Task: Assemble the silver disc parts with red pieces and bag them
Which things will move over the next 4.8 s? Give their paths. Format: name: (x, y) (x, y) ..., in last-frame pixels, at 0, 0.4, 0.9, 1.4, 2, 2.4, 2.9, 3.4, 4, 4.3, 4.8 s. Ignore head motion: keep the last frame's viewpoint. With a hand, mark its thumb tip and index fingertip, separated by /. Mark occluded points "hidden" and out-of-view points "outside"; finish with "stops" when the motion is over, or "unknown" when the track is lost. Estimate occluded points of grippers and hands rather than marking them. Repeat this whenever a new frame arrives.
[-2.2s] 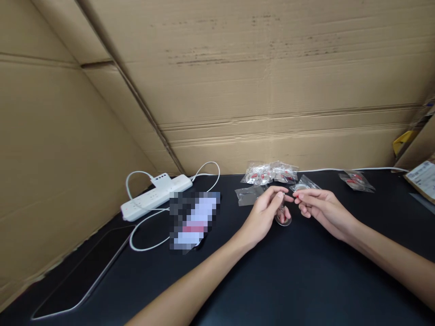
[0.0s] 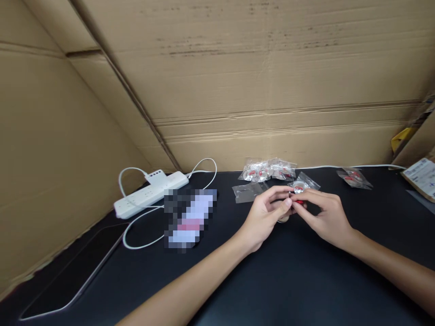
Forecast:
silver disc with red center: (290, 199) (290, 199) (287, 196) (290, 198) (287, 198) (287, 190) (292, 191) (300, 193) (301, 187) (296, 188) (282, 204)
silver disc with red center: (282, 218) (282, 218) (282, 218) (282, 218) (282, 218) (282, 218) (282, 218) (281, 216) (281, 204) (282, 203) (278, 206)
small red piece: (299, 202) (297, 201) (290, 197) (281, 202) (278, 201) hidden hidden hidden hidden hidden hidden
left hand: (294, 201)/(295, 190) (296, 204)/(295, 192) (292, 201)/(291, 188) (296, 204)/(293, 193) (292, 198)/(292, 191) (288, 194)/(284, 181) (286, 191)/(283, 184) (280, 210)/(279, 211) (283, 200)/(285, 200) (277, 195)/(285, 199) (274, 191)/(285, 199)
right hand: (295, 204)/(289, 203) (290, 204)/(290, 203) (291, 200)/(290, 197) (288, 206)/(289, 206) (289, 204)/(288, 203) (295, 194)/(293, 196) (301, 186)/(302, 192) (302, 185)/(305, 191) (306, 180)/(299, 184) (300, 188)/(293, 183) (293, 216)/(280, 201)

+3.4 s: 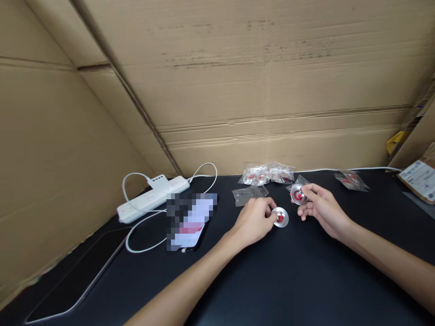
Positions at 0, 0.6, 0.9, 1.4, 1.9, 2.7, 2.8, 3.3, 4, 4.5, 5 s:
silver disc with red center: (298, 195) (299, 189) (295, 190) (281, 206) (283, 204) (286, 207) (286, 206) (287, 206) (287, 207) (290, 208) (286, 207)
silver disc with red center: (280, 217) (280, 205) (281, 205) (277, 208) (280, 207) (285, 210) (285, 209) (286, 207) (286, 209) hidden hidden
left hand: (279, 212)/(279, 213) (282, 202)/(284, 202) (277, 197)/(284, 201) (273, 193)/(284, 201) (282, 205)/(288, 201) (290, 205)/(294, 204) (290, 204)/(293, 201) (292, 216)/(291, 195) (291, 217)/(291, 203) (294, 218)/(291, 202) (287, 213)/(285, 199)
right hand: (300, 187)/(303, 193) (304, 182)/(298, 186) (298, 190)/(291, 185) (292, 218)/(279, 202) (290, 218)/(277, 203) (290, 202)/(292, 205) (290, 202)/(292, 204) (290, 202)/(291, 203) (289, 205)/(284, 202) (284, 213)/(283, 211) (285, 208)/(287, 204)

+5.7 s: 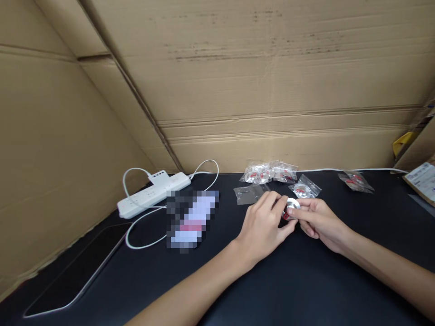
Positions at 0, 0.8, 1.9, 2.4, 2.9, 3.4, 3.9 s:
silver disc with red center: (292, 208) (295, 209) (296, 204) (293, 206) (299, 198) (297, 199) (294, 202)
clear plastic bag: (249, 194) (249, 194) (263, 197) (280, 205) (283, 203) stops
left hand: (292, 217)/(291, 203) (296, 219)/(291, 194) (268, 206)/(259, 192) (282, 222)/(276, 198) (283, 219)/(281, 196) (284, 216)/(284, 196) (285, 215)/(284, 198)
right hand: (287, 209)/(288, 215) (292, 210)/(292, 215) (293, 203)/(291, 208) (289, 207)/(288, 209) (294, 198)/(295, 203) (292, 200)/(292, 201) (289, 207)/(291, 205)

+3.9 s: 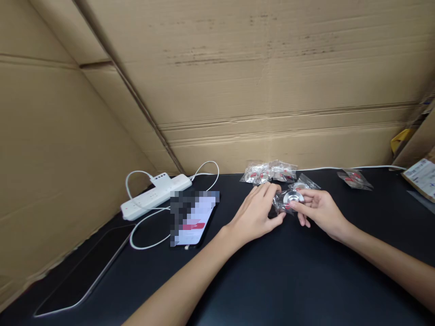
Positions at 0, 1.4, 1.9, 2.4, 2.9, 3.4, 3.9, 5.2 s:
silver disc with red center: (293, 200) (293, 204) (292, 205) (291, 204) (289, 203) (286, 201) (287, 198) (281, 216)
clear plastic bag: (283, 202) (280, 215) (280, 222) (280, 220) (280, 218) (281, 211) (285, 205) (283, 206)
left hand: (284, 213)/(283, 196) (291, 211)/(293, 205) (296, 216)/(294, 208) (292, 212)/(291, 207) (291, 210)/(290, 204) (292, 209)/(290, 199) (296, 213)/(294, 187) (290, 195)/(297, 197)
right hand: (289, 205)/(291, 203) (289, 210)/(289, 210) (289, 212)/(298, 208) (292, 205)/(293, 208) (291, 204)/(290, 201) (293, 200)/(293, 198) (296, 196)/(297, 194) (295, 197)/(295, 187)

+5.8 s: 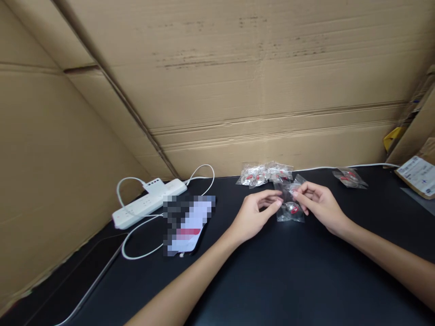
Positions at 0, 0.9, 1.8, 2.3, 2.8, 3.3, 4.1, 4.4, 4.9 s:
silver disc with red center: (291, 210) (290, 216) (288, 220) (289, 220) (288, 222) (290, 228) (283, 226) (289, 231) (284, 224)
clear plastic bag: (290, 204) (290, 213) (288, 216) (288, 217) (287, 218) (288, 224) (281, 222) (288, 228) (284, 220)
left hand: (283, 201)/(286, 194) (281, 202)/(284, 200) (276, 198)/(278, 199) (274, 201)/(281, 203) (281, 203)/(277, 200) (286, 207)/(281, 195) (281, 205)/(280, 213) (287, 210)/(287, 216) (281, 205)/(280, 212)
right hand: (293, 195)/(299, 201) (295, 196)/(295, 196) (296, 197)/(290, 195) (291, 199)/(291, 197) (291, 202)/(292, 204) (289, 207)/(290, 213) (291, 207)/(293, 212) (287, 211)/(287, 216) (291, 206)/(289, 209)

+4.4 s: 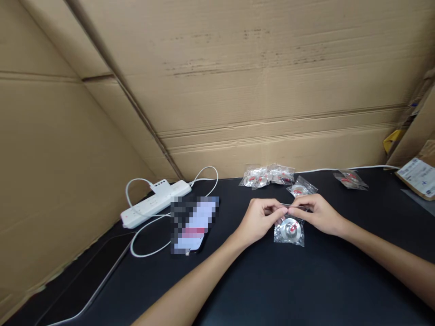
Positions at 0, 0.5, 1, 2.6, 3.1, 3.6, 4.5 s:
silver disc with red center: (290, 230) (286, 223) (285, 216) (347, 177) hidden hidden hidden
clear plastic bag: (290, 226) (285, 219) (284, 214) (346, 175) (340, 173) (341, 171) (342, 167)
left hand: (288, 209)/(288, 215) (282, 204)/(282, 212) (281, 200)/(280, 205) (281, 198)/(281, 199) (281, 199)/(282, 201) stops
right hand: (289, 210)/(288, 215) (292, 206)/(291, 208) (293, 203)/(287, 198) (351, 171)/(358, 163) (332, 179)/(341, 170) (337, 184)/(343, 163) (340, 178)/(342, 164)

